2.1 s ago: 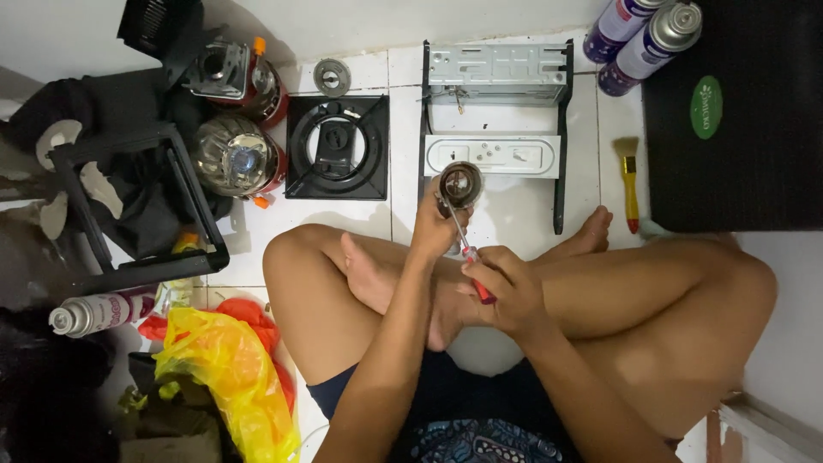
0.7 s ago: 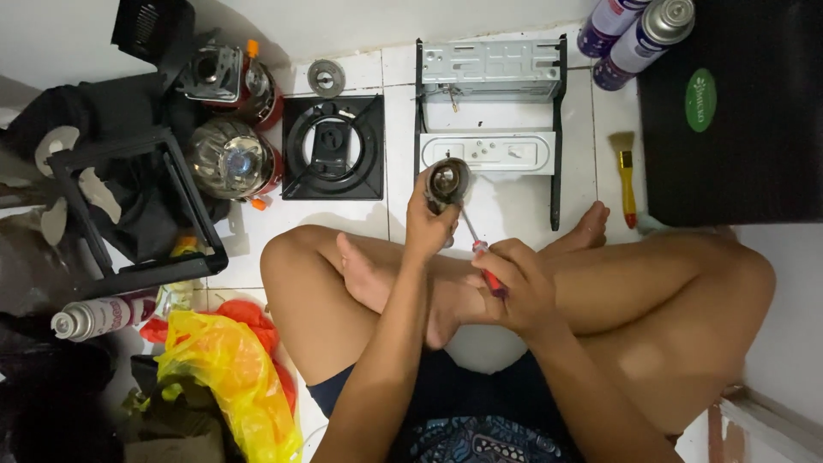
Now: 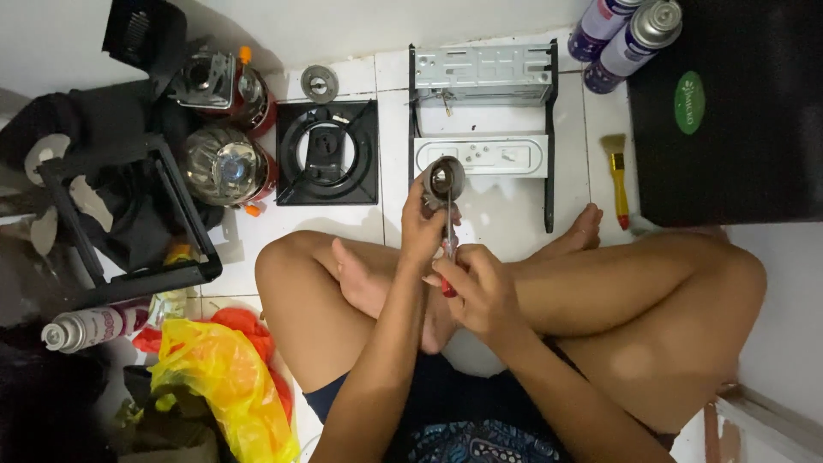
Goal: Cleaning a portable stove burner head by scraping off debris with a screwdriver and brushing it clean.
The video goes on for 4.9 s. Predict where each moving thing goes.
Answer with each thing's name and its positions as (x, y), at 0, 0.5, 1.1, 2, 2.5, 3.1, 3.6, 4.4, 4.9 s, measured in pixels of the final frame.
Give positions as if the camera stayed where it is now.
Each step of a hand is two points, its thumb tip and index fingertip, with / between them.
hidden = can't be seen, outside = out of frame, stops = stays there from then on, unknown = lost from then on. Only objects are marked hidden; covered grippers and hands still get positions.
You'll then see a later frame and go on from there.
round metal burner head with tube: (442, 181) (434, 192) (432, 191) (437, 195) (441, 203) (446, 204) (441, 196) (432, 197) (429, 196)
red-handled screwdriver: (450, 246) (442, 252) (431, 261) (446, 263) (466, 264) (521, 226) (504, 242) (446, 263) (436, 260)
left hand: (444, 212)/(433, 171) (403, 190)/(421, 176) (392, 175)/(438, 182) (406, 172)/(439, 190) (415, 175)/(438, 201) (414, 175)/(444, 201) (402, 185)/(446, 183) (401, 188)/(430, 168) (391, 183)/(426, 180)
right hand: (444, 269)/(432, 263) (431, 284)/(423, 271) (420, 300)/(404, 286) (426, 301)/(429, 301) (453, 283)/(455, 288) (557, 214)/(542, 223) (523, 245)/(513, 249) (426, 287)/(420, 280) (428, 297)/(409, 284)

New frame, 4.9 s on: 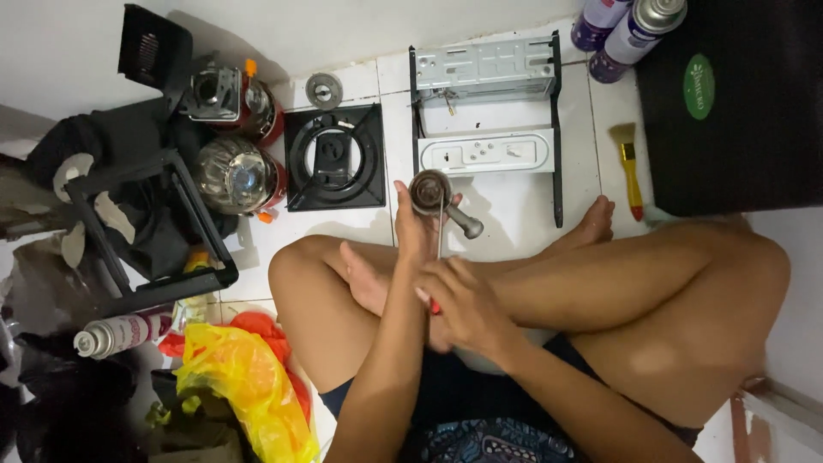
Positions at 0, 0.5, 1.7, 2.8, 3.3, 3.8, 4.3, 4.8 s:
round metal burner head with tube: (432, 195) (426, 198) (433, 201) (436, 202) (461, 210) (469, 218) (471, 218) (459, 199)
red-handled screwdriver: (438, 260) (455, 257) (465, 261) (465, 258) (536, 220) (550, 211) (550, 207) (506, 221)
left hand: (394, 184)/(429, 180) (387, 178)/(431, 185) (408, 169)/(425, 180) (411, 170)/(439, 185) (448, 193)/(460, 202) (461, 194)/(472, 208) (461, 192)/(473, 210) (440, 183)/(459, 190)
right hand: (431, 297)/(412, 285) (445, 283)/(433, 283) (456, 273)/(445, 280) (454, 270)/(450, 270) (549, 207)/(552, 204) (566, 189)/(617, 167) (564, 190)/(605, 172) (509, 238)/(510, 231)

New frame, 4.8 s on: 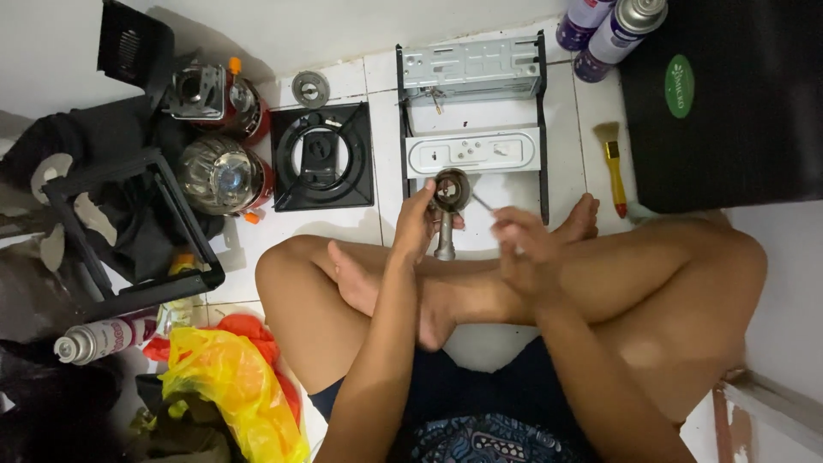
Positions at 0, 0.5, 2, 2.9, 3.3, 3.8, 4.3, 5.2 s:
round metal burner head with tube: (450, 195) (447, 193) (453, 198) (463, 213) stops
red-handled screwdriver: (496, 216) (483, 229) (490, 221) (510, 216) (510, 216) (523, 203) (525, 204) (516, 213)
left hand: (432, 180)/(450, 187) (424, 175)/(448, 191) (433, 182)/(453, 192) (446, 188)/(460, 212) (445, 184)/(461, 212) (449, 188)/(467, 207) (450, 190)/(468, 211) (444, 189)/(461, 206)
right hand: (499, 233)/(501, 225) (479, 249)/(477, 254) (497, 237)/(506, 241) (517, 221)/(540, 212) (520, 221)/(542, 214) (536, 201)/(568, 186) (537, 198)/(568, 185) (526, 206)/(549, 196)

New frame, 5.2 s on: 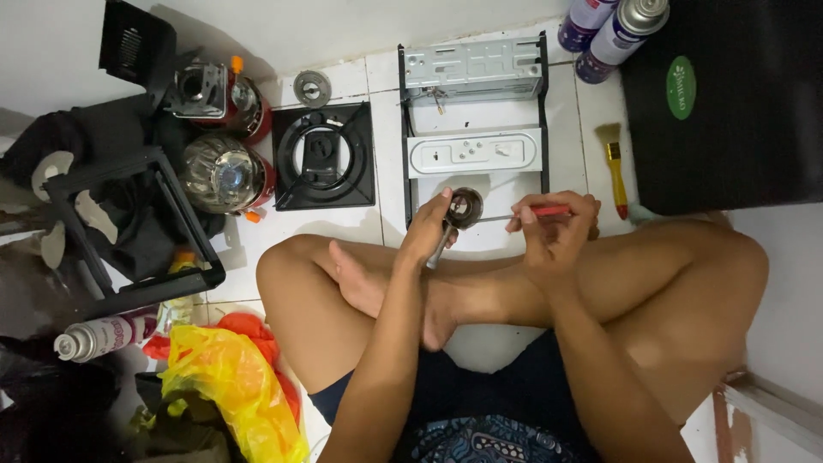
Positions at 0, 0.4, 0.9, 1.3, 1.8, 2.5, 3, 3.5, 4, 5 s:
round metal burner head with tube: (462, 212) (460, 208) (460, 207) (461, 208) (457, 206) (456, 205) (457, 205) (456, 206) (456, 203) (449, 189)
red-handled screwdriver: (518, 213) (499, 224) (489, 219) (498, 215) (494, 216) (494, 227) (496, 227) (498, 217) (487, 215) (498, 220)
left hand: (445, 189)/(462, 205) (439, 186)/(458, 202) (441, 187)/(460, 202) (442, 185)/(461, 202) (438, 183)/(458, 197) (435, 184)/(458, 200) (437, 183)/(459, 199) (437, 183)/(459, 199) (435, 183)/(456, 197) (428, 178)/(445, 174)
right hand: (528, 207)/(552, 196) (505, 226)/(517, 223) (500, 228)/(510, 225) (508, 220)/(519, 217) (496, 226)/(507, 229) (503, 225)/(515, 231) (508, 225)/(518, 231) (506, 224)/(514, 232) (507, 225)/(515, 227) (498, 227)/(507, 221)

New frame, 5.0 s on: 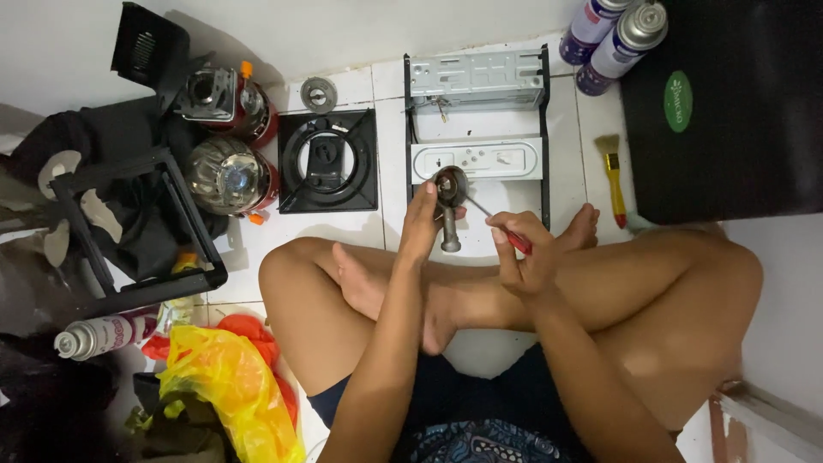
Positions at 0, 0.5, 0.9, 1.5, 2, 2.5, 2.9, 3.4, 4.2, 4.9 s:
round metal burner head with tube: (450, 193) (449, 187) (450, 191) (435, 175) (425, 166) (428, 177) (400, 137) (383, 108) (399, 116) (407, 121)
red-handled screwdriver: (498, 223) (483, 226) (454, 242) (390, 213) (340, 227) (412, 197) (417, 212) (445, 243) (461, 223) (477, 222)
left hand: (429, 182)/(446, 179) (430, 183)/(441, 172) (425, 183)/(442, 170) (408, 162)/(432, 168) (399, 149)/(425, 144) (409, 152)/(433, 156) (364, 115)/(406, 97) (338, 94)/(373, 73) (358, 99)/(393, 67) (370, 108)/(406, 72)
right hand: (498, 229)/(507, 223) (506, 216)/(514, 216) (498, 213)/(521, 211) (489, 179)/(511, 185) (477, 204)/(496, 202) (496, 169)/(520, 164) (501, 210)/(521, 208) (482, 241)/(477, 235) (493, 229)/(490, 217) (497, 240)/(500, 221)

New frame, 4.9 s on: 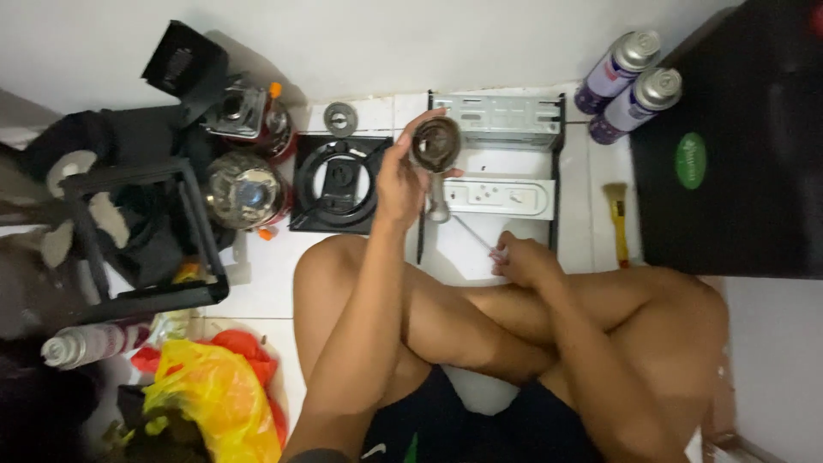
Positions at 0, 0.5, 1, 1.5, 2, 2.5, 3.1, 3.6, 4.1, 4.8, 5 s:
round metal burner head with tube: (436, 149) (425, 156) (453, 158) (482, 164) (474, 183) (450, 163) (447, 163) (456, 171) (468, 175) (472, 172) (479, 171)
yellow paintbrush with red tip: (620, 224) (604, 218) (552, 211) (474, 212) (483, 208) (556, 132) (549, 211) (569, 176) (531, 194) (503, 218) (502, 220)
left hand: (404, 134)/(438, 105) (401, 119)/(437, 118) (436, 130)/(456, 140) (460, 147)/(466, 141) (466, 154)/(472, 164) (429, 136)/(450, 155) (431, 131)/(464, 125) (442, 137)/(469, 145) (456, 143)/(466, 169) (456, 140)/(479, 142) (458, 146)/(483, 139)
right hand: (499, 271)/(502, 253) (592, 230)/(614, 222) (544, 222)/(554, 191) (465, 209)/(479, 180) (488, 213)/(481, 205) (561, 154)/(552, 103) (547, 233)/(563, 207) (608, 207)/(653, 179) (538, 191)/(556, 185) (505, 232)/(503, 232) (500, 240)/(498, 236)

